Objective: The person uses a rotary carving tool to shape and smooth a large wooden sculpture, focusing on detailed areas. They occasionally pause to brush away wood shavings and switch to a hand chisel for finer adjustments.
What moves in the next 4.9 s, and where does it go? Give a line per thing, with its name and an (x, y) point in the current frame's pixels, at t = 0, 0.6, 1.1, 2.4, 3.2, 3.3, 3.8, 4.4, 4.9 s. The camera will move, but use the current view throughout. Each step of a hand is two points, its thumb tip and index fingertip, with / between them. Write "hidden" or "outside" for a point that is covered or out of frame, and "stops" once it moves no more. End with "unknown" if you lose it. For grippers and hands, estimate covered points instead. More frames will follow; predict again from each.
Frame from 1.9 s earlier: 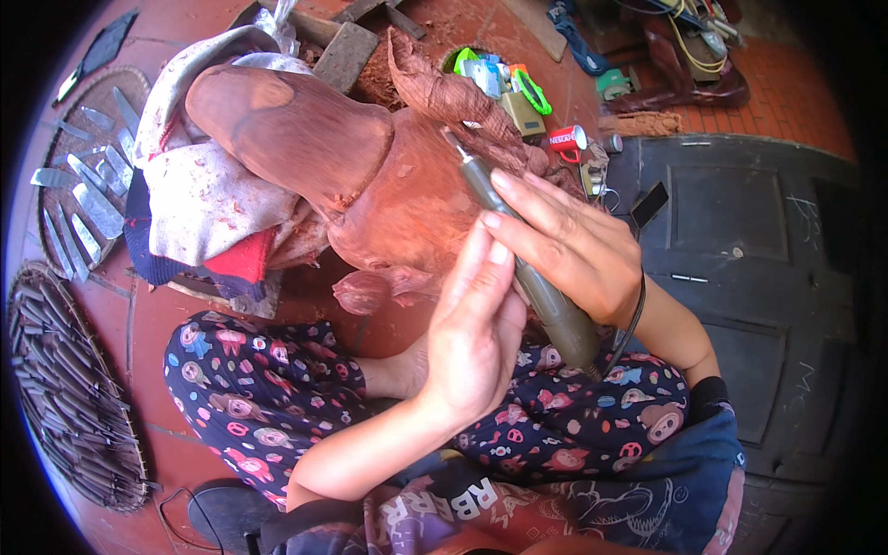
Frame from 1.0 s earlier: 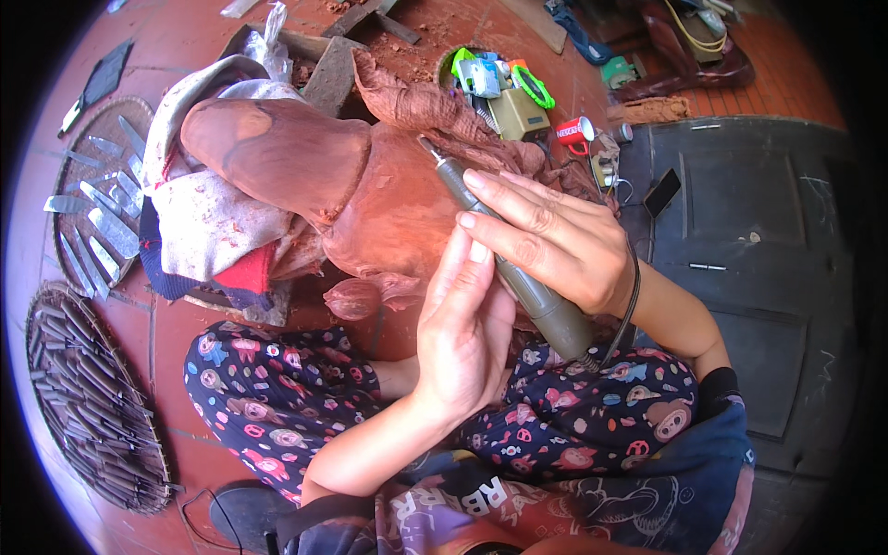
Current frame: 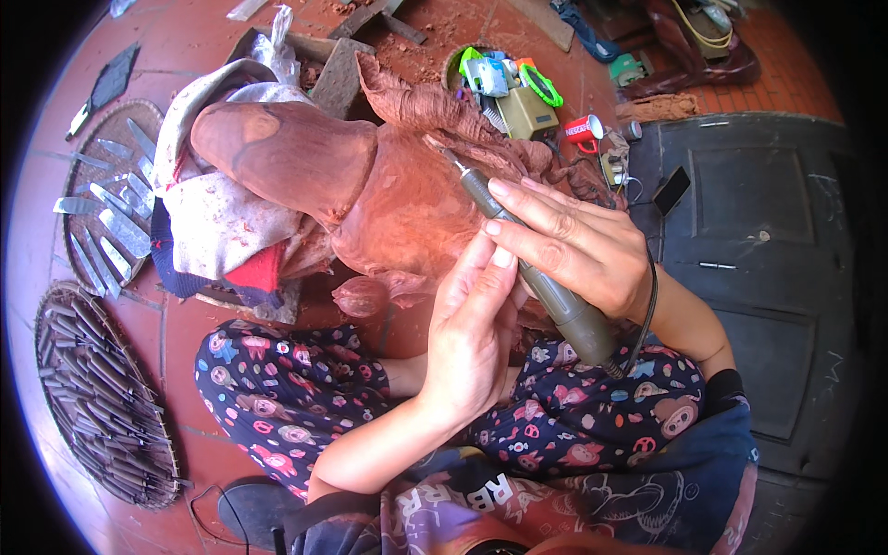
dark green rotary carving tool: (537, 272) (546, 277) (386, 388) (247, 227) (260, 206) (253, 204) (261, 204) (298, 224) (327, 248)
left hand: (499, 253)/(515, 209) (512, 258)/(527, 220) (332, 274)/(326, 244) (293, 176)/(303, 130) (314, 165)/(328, 113) (313, 164)/(328, 109) (324, 152)/(344, 93) (329, 149)/(354, 84) (335, 153)/(364, 82)
right hand: (523, 259)/(498, 225) (533, 267)/(514, 231) (394, 361)/(395, 335) (181, 246)/(197, 243) (213, 205)/(220, 178) (206, 216)/(218, 200) (207, 211)/(200, 163) (234, 240)/(255, 232) (263, 284)/(289, 271)

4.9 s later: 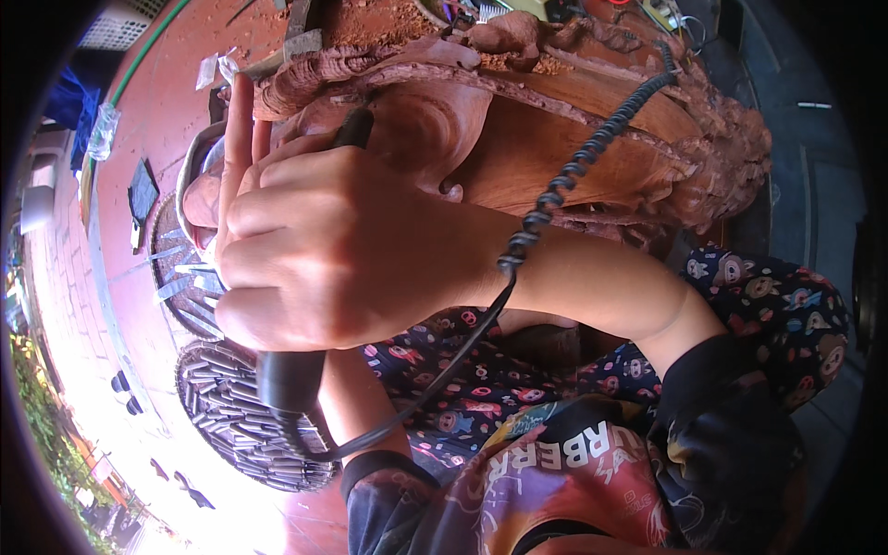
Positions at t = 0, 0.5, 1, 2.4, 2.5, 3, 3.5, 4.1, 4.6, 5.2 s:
dark green rotary carving tool: (316, 257) (351, 256) (354, 266) (327, 249) (331, 250) (332, 255) (303, 267) (319, 256) (301, 266) (323, 264)
left hand: (294, 164)/(272, 94) (298, 167)/(306, 131) (299, 166)/(297, 125) (271, 147)/(236, 106) (267, 143)/(235, 101) (259, 162)/(220, 123) (252, 172)/(221, 122) (264, 159)/(234, 115) (225, 176)/(228, 115) (259, 170)/(214, 130)
right hand: (267, 318)/(276, 302) (294, 323)/(295, 309) (303, 329)/(304, 316) (281, 308)/(271, 292) (281, 310)/(271, 295) (274, 313)/(281, 299) (258, 318)/(261, 302) (269, 308)/(269, 296) (252, 318)/(258, 305) (272, 318)/(282, 302)

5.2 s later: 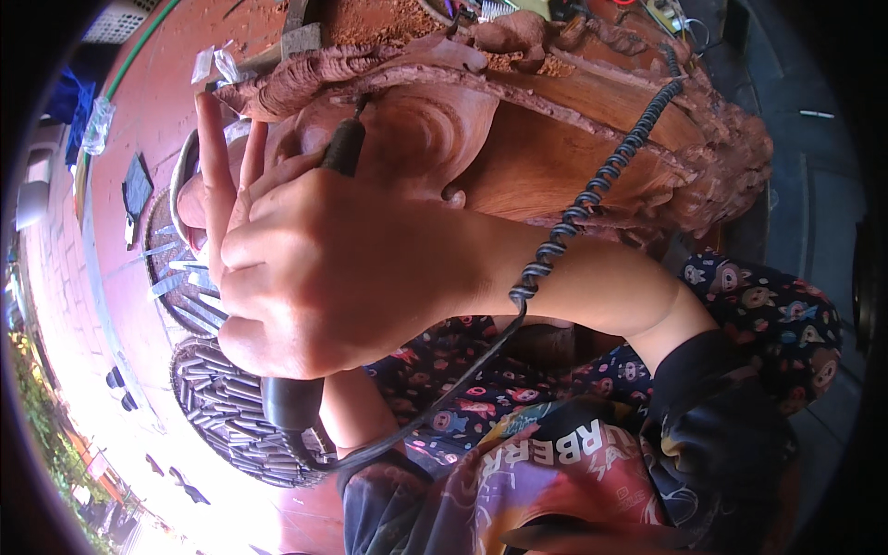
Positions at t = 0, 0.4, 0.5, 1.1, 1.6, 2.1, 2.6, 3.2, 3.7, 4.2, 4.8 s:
dark green rotary carving tool: (316, 271) (311, 268) (303, 273) (334, 314) (443, 322) (501, 252) (500, 235) (501, 246) (505, 241) (501, 233) (494, 230)
left hand: (249, 173)/(203, 130) (251, 168)/(214, 128) (253, 188)/(222, 147) (283, 232)/(245, 210) (399, 262)/(369, 229) (418, 209)/(410, 145) (413, 176)/(400, 116) (407, 182)/(410, 121) (408, 180)/(409, 119) (403, 183)/(408, 118) (422, 183)/(400, 119)
right hand: (265, 327)/(275, 312) (268, 338)/(274, 310) (256, 328)/(263, 304) (289, 408)/(289, 381) (409, 336)/(394, 305) (445, 232)/(436, 199) (431, 204)/(423, 179) (421, 201)/(401, 171) (419, 209)/(401, 184) (443, 198)/(425, 160) (446, 196)/(424, 159)

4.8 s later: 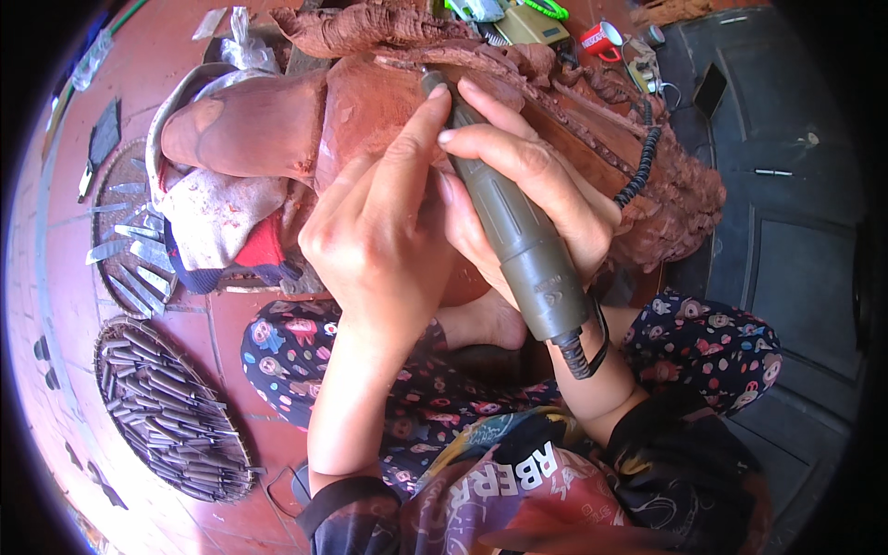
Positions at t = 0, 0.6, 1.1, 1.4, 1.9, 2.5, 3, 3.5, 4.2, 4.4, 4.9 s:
dark green rotary carving tool: (504, 215) (503, 219) (489, 226) (497, 221) (492, 222) (524, 210) (590, 198) (535, 165) (704, 347) (700, 327) (662, 280)
left hand: (433, 164)/(441, 92) (415, 180)/(441, 108) (416, 182)/(431, 106) (414, 183)/(433, 104) (413, 186)/(424, 106) (446, 193)/(457, 102) (476, 142)/(553, 109) (439, 129)/(490, 76) (657, 277)/(710, 250) (661, 278)/(695, 252) (627, 274)/(642, 244)
right hand: (459, 177)/(462, 130) (451, 189)/(462, 142) (440, 196)/(445, 149) (442, 193)/(447, 147) (435, 197)/(446, 151) (481, 202)/(485, 154) (543, 173)/(502, 119) (494, 147)/(445, 103) (675, 333)/(669, 300) (686, 332)/(667, 310) (661, 301)/(637, 280)

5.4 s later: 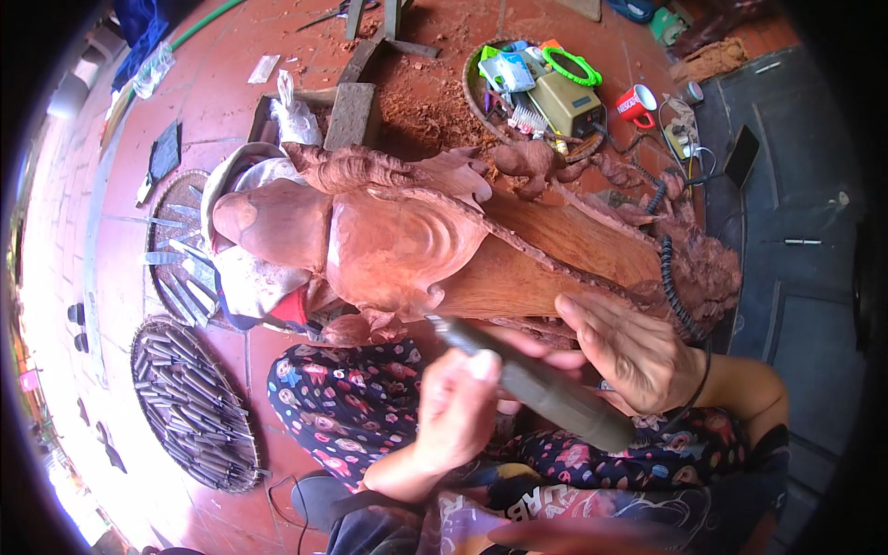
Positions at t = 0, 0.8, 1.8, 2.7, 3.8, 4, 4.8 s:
dark green rotary carving tool: (531, 382) (284, 393) (310, 456) (302, 407) hidden hidden (501, 78)
left hand: (477, 362)/(531, 346) (208, 380)/(225, 330) (176, 367)/(193, 320) (197, 405)/(228, 344) (271, 392)/(222, 301) (274, 375)/(226, 294) (232, 363)/(182, 306)
right hand: (571, 386)/(556, 340) (682, 511)/outside (580, 120)/(579, 127) (532, 106)/(530, 159) unknown

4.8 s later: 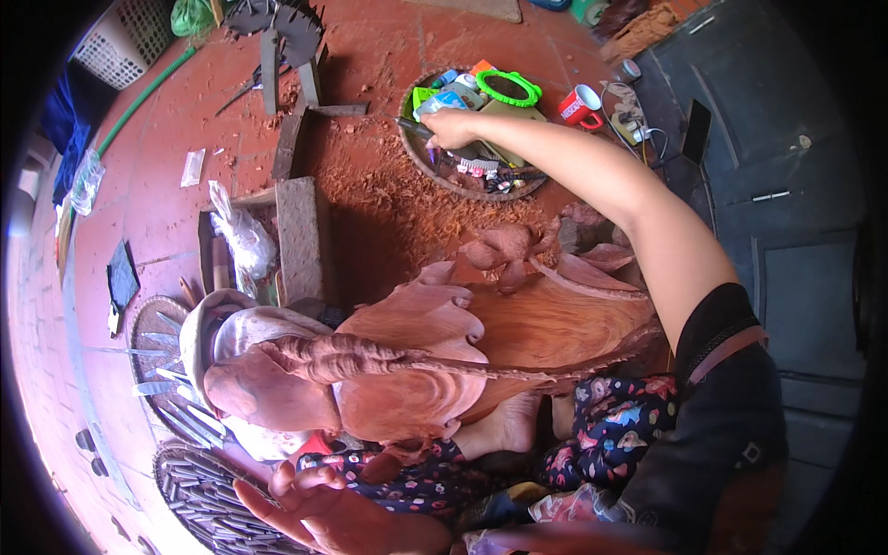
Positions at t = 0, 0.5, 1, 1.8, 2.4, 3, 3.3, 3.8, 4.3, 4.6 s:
dark green rotary carving tool: (436, 136) (426, 153) (434, 160) (434, 160) (434, 160) (434, 160) hidden hidden hidden hidden
left hand: (311, 518)/(232, 473) (292, 503)/(229, 471) (302, 514)/(229, 482) (236, 453)/(225, 427) (240, 462)/(232, 437) (261, 442)/(245, 428) (255, 466)/(241, 457) (274, 492)/(268, 495) (202, 421)/(200, 421) (191, 413)/(190, 415)
right hand: (427, 150)/(430, 132) (427, 158)/(421, 142) (431, 149)/(412, 125) (559, 516)/(536, 498) (487, 503)/(468, 496) outside (566, 524)/(533, 541) (564, 504)/(507, 510) (531, 495)/(475, 496) (529, 486)/(474, 481)

